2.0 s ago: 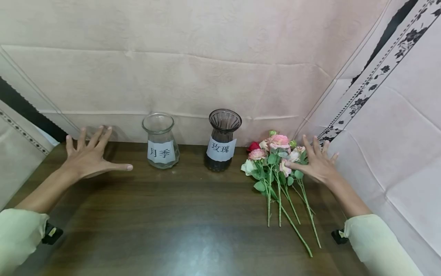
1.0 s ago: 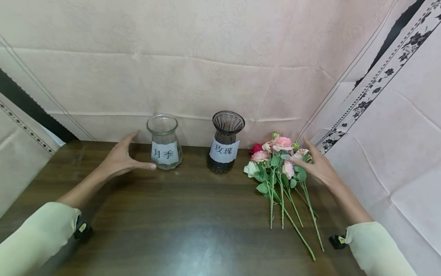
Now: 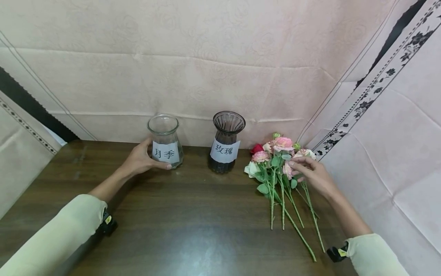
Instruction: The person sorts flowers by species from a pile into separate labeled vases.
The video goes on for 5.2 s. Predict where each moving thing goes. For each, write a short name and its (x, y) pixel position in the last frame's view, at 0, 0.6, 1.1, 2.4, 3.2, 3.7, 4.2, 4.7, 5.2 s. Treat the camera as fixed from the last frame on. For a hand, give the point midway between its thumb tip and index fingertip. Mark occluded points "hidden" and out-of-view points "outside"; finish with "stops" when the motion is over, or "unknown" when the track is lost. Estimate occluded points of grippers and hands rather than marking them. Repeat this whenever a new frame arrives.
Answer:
pink rose stem with bud: (274, 163) (274, 163) (274, 163) (276, 159) (285, 152) (292, 136) (294, 120) (289, 105) (279, 97)
right hand: (289, 162) (280, 179) (274, 194) (261, 188) (263, 171) (266, 154) (264, 135) (257, 121) (245, 109)

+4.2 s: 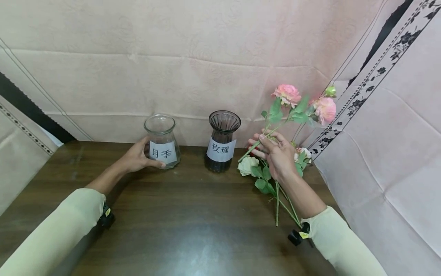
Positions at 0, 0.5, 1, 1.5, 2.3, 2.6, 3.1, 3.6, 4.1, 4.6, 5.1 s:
pink rose stem with bud: (288, 118) (283, 104) (273, 96) (264, 94) (225, 94) (215, 97) (199, 102) (189, 112) (173, 120) stops
right hand: (259, 133) (251, 119) (240, 108) (230, 102) (196, 99) (186, 106) (175, 115) (171, 119) (177, 127) (184, 137) (195, 149)

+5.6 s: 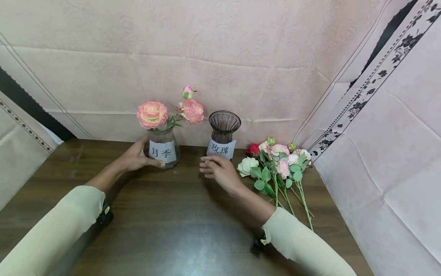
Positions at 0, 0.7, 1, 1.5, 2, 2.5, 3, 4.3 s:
right hand: (201, 160) (218, 165) (227, 165) (240, 167) (256, 169) (270, 172) (281, 179) (271, 183)

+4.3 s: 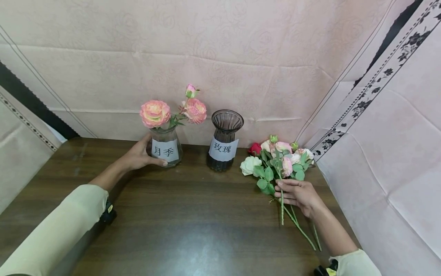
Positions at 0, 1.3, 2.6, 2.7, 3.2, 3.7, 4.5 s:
pink rose stem with bud: (281, 164) (284, 143) (272, 124) (269, 124) (257, 123) (238, 117) (225, 103)
right hand: (274, 183) (269, 152) (245, 133) (243, 132) (230, 128) (211, 120) (201, 107)

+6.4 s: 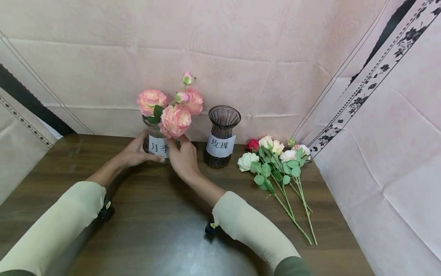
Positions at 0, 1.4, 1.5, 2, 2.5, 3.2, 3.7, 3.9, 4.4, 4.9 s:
right hand: (167, 132) (206, 160) (207, 161) (208, 161) (220, 161) (249, 158) (267, 160) (274, 159) (290, 165) (300, 174)

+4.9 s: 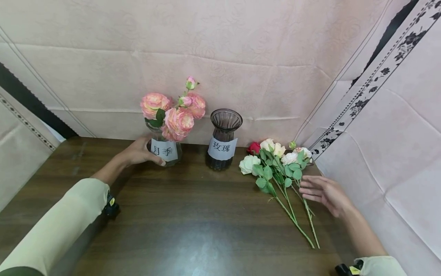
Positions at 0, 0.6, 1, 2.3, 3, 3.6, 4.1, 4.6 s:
white rose stem with bud: (297, 172) (297, 172) (296, 171) (293, 164) (279, 159) (282, 151) (281, 142) (266, 142)
right hand: (302, 177) (304, 190) (296, 193) (288, 175) (271, 165) (270, 152) (262, 143) (244, 140)

